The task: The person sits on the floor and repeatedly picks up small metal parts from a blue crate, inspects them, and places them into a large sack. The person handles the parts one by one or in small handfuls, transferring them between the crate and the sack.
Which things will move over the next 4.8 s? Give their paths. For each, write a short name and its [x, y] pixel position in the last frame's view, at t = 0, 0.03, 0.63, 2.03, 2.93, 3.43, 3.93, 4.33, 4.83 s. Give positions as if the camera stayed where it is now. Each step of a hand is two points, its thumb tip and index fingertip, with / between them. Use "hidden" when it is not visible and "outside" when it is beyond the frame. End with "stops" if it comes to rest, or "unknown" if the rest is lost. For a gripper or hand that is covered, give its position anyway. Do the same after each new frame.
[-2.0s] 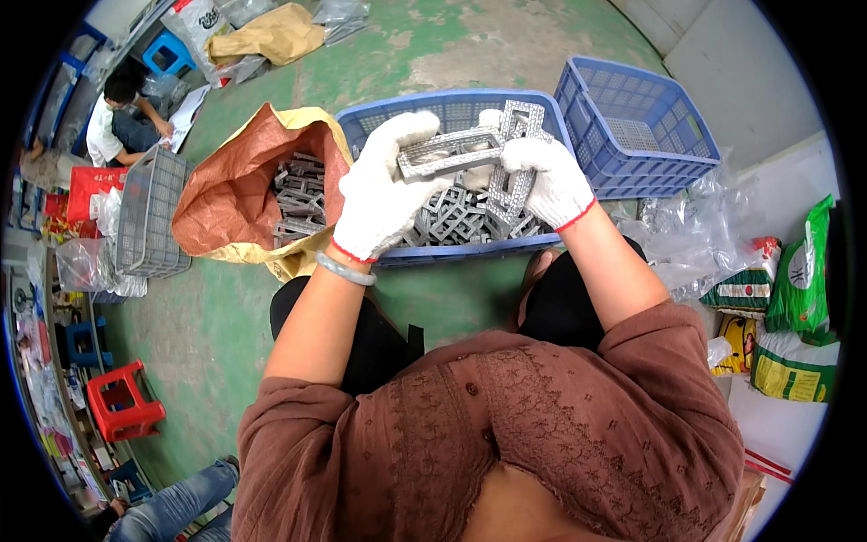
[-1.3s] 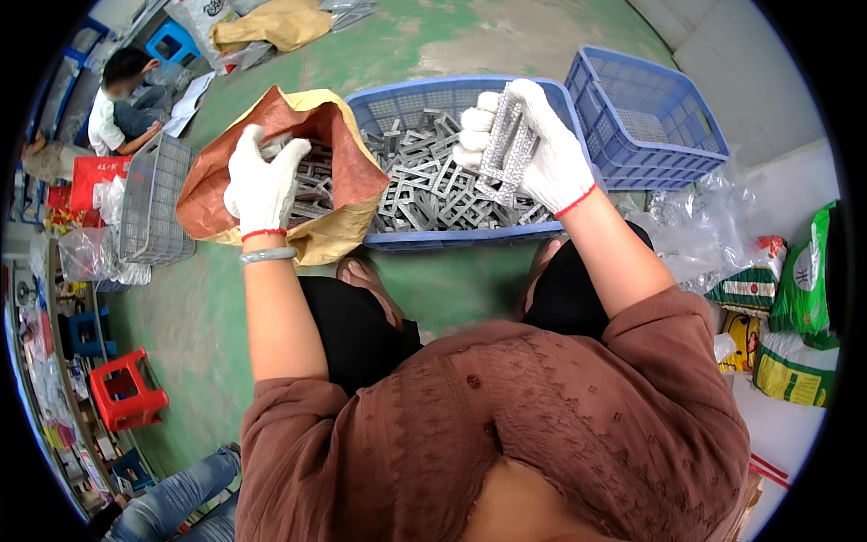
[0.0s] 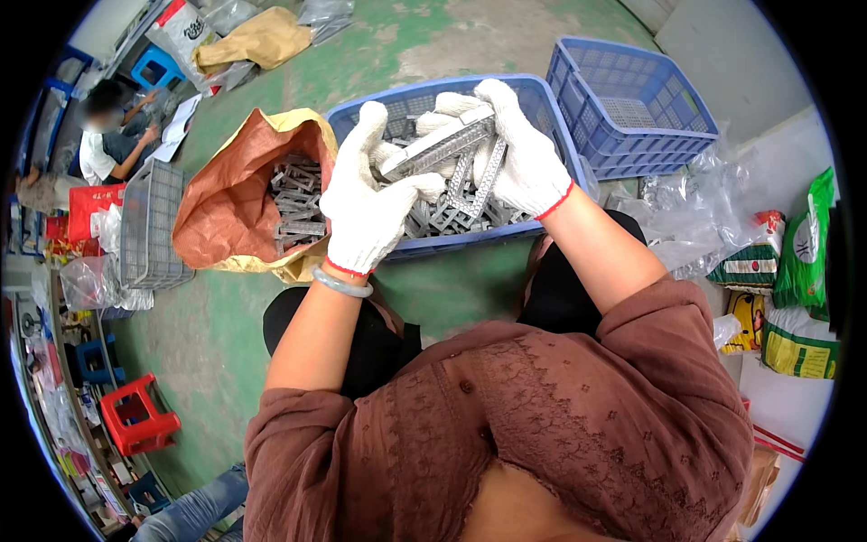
rectangular metal frame: [474, 182] [474, 182] [475, 174] [476, 151] [438, 148] [408, 161] [673, 163] [706, 210] [711, 201]
left hand: [427, 182]/[378, 117] [425, 183]/[378, 117] [405, 178]/[369, 115] [408, 168]/[391, 156] [412, 171]/[401, 152] [405, 181]/[389, 150] [419, 210]/[398, 182] [414, 229]/[394, 201] [405, 242]/[387, 217]
right hand: [493, 85]/[453, 96] [491, 83]/[451, 96] [480, 87]/[450, 106] [513, 69]/[455, 92] [494, 78]/[428, 107] [449, 123]/[431, 130] [702, 166]/[697, 143] [739, 228]/[727, 200] [734, 206]/[727, 194]

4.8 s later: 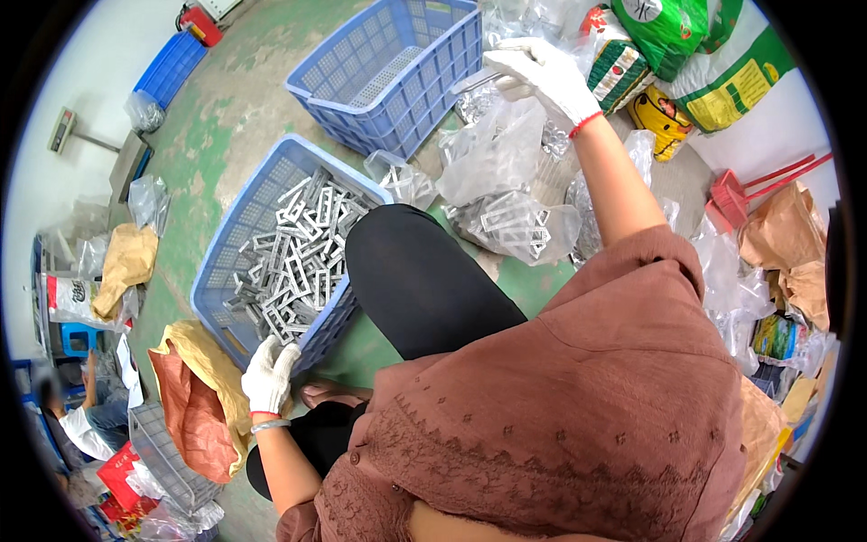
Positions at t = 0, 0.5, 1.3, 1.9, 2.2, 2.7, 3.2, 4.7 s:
left hand: [293, 351]/[275, 340] [302, 357]/[295, 348] [310, 360]/[300, 352] [269, 349]/[276, 356] [310, 378]/[308, 382] [303, 379]/[300, 379] [298, 374]/[293, 379] [293, 367]/[284, 374]
right hand: [494, 60]/[491, 55] [500, 94]/[502, 84] [444, 108]/[443, 99] [302, 208]/[293, 197] [325, 274]/[315, 263] [313, 332]/[319, 309] [311, 327]/[319, 311] [289, 314]/[293, 297]

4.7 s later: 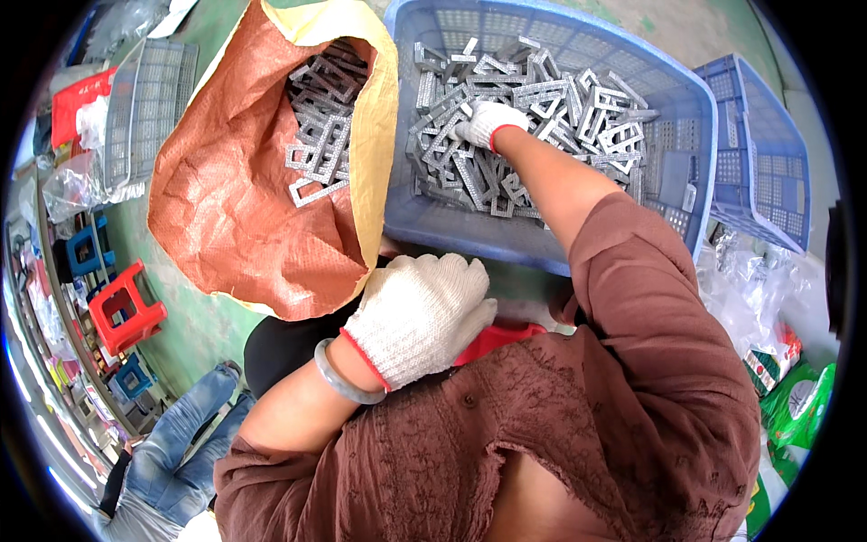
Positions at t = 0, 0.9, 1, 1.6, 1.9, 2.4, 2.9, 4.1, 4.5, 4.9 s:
rectangular metal frame: hidden hidden hidden [514, 97] [619, 223] [632, 269] [595, 238] [549, 224] [567, 231] [552, 255]
rectangular metal frame: hidden hidden hidden [565, 160] [639, 291] [637, 348] [626, 316] [602, 293] [604, 293] [603, 323]
rectangular metal frame: hidden hidden hidden [577, 196] [629, 326] [615, 381] [614, 354] [602, 331] [602, 333] [602, 353]
left hand: [489, 304]/[466, 292] [493, 304]/[476, 285] [491, 304]/[474, 284] [521, 240]/[482, 219] [555, 251]/[593, 178] [568, 287]/[575, 224] [525, 267]/[536, 203] [479, 271]/[483, 199] [498, 275]/[493, 200] [512, 309]/[468, 166]
right hand: [455, 135]/[472, 120] [452, 138]/[459, 128] [451, 142]/[456, 130] [551, 85]/[529, 97] [672, 217]/[627, 204] [744, 269]/[650, 275] [702, 224]/[636, 229] [644, 198]/[587, 214] [644, 199]/[592, 231] [649, 231]/[616, 246]

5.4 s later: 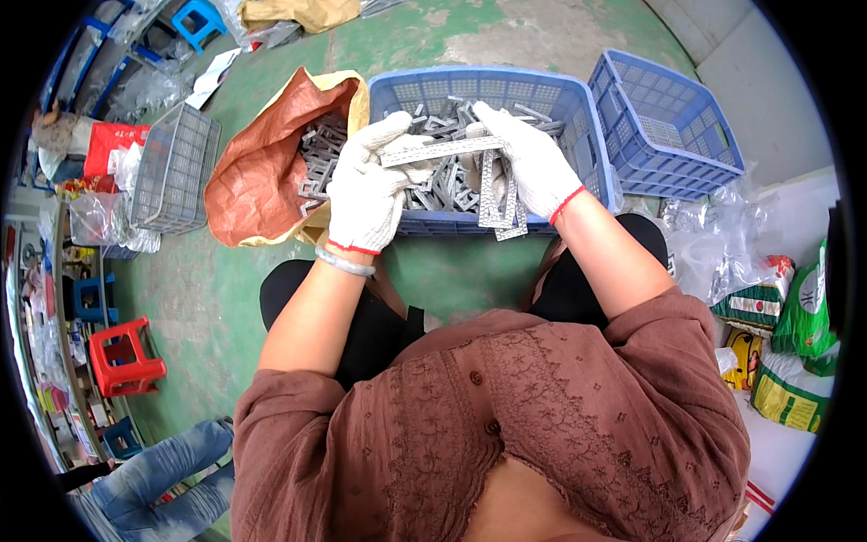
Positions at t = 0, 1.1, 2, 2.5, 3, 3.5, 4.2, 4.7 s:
rectangular metal frame: [497, 187] [490, 146] [463, 139] [452, 134] [448, 139] [446, 142] [449, 148] [450, 150]
rectangular metal frame: [511, 213] [496, 182] [488, 189] [506, 187] [509, 192] [504, 170] [501, 169] hidden
left hand: [407, 170]/[400, 122] [470, 187]/[451, 181] [446, 173]/[442, 151] [405, 155]/[403, 126] [407, 160]/[398, 121] [435, 170]/[399, 111] [420, 177]/[390, 98] [412, 178]/[394, 100]
right hand: [483, 109]/[470, 139] [517, 88]/[488, 113] [508, 87]/[479, 113] [502, 88]/[478, 127] [496, 114]/[471, 117] [486, 142]/[473, 111] [492, 140]/[475, 105] [500, 143]/[481, 108]

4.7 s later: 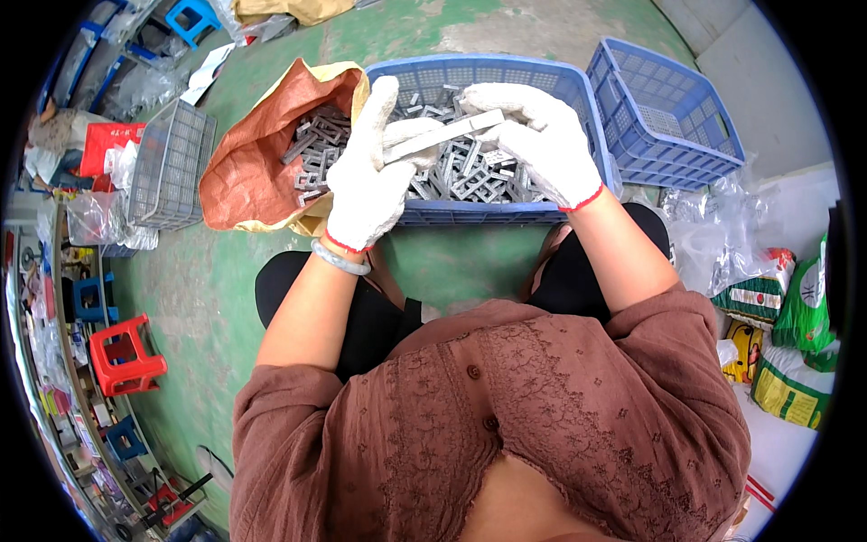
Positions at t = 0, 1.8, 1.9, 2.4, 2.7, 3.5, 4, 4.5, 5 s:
rectangular metal frame: [443, 137] [470, 162] [469, 162] [469, 164] [474, 166] [484, 182] [476, 158] [462, 175] [459, 174]
left hand: [405, 165]/[385, 88] [491, 211]/[466, 156] [490, 211]/[465, 155] [496, 212]/[471, 162] [500, 220]/[475, 173] [517, 242]/[500, 177] [476, 176]/[465, 141] [463, 172]/[475, 149] [463, 177]/[469, 147]
right hand: [494, 129]/[474, 94] [485, 123]/[459, 98] [485, 124]/[459, 99] [482, 125]/[456, 103] [483, 127]/[454, 103] [500, 136]/[442, 110] [482, 128]/[453, 104] [468, 132]/[445, 113] [471, 138]/[452, 119]

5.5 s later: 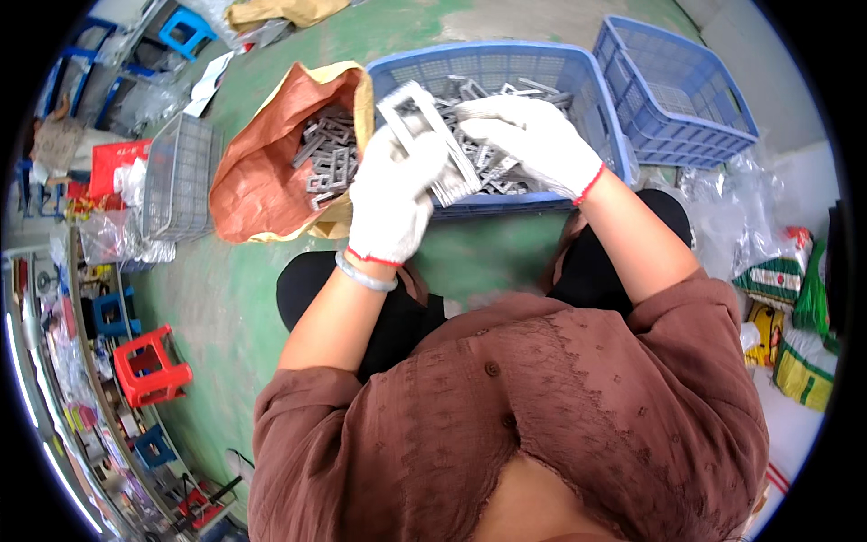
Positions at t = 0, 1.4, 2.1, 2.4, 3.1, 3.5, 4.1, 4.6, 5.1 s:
rectangular metal frame: hidden [488, 135] [492, 146] [501, 146] [308, 125] hidden hidden hidden hidden
left hand: [424, 143]/[427, 116] [461, 150]/[425, 101] [456, 168]/[407, 98] [459, 169]/[412, 95] [298, 116]/[265, 113] [370, 116]/[342, 97] [349, 143]/[329, 112] stops
right hand: [476, 129]/[464, 117] [536, 46]/[493, 68] [535, 48]/[498, 77] [534, 50]/[514, 84] [544, 47]/[523, 65] [486, 144]/[491, 143] [447, 194]/[461, 189] [455, 176]/[462, 173] [430, 209]/[424, 156]

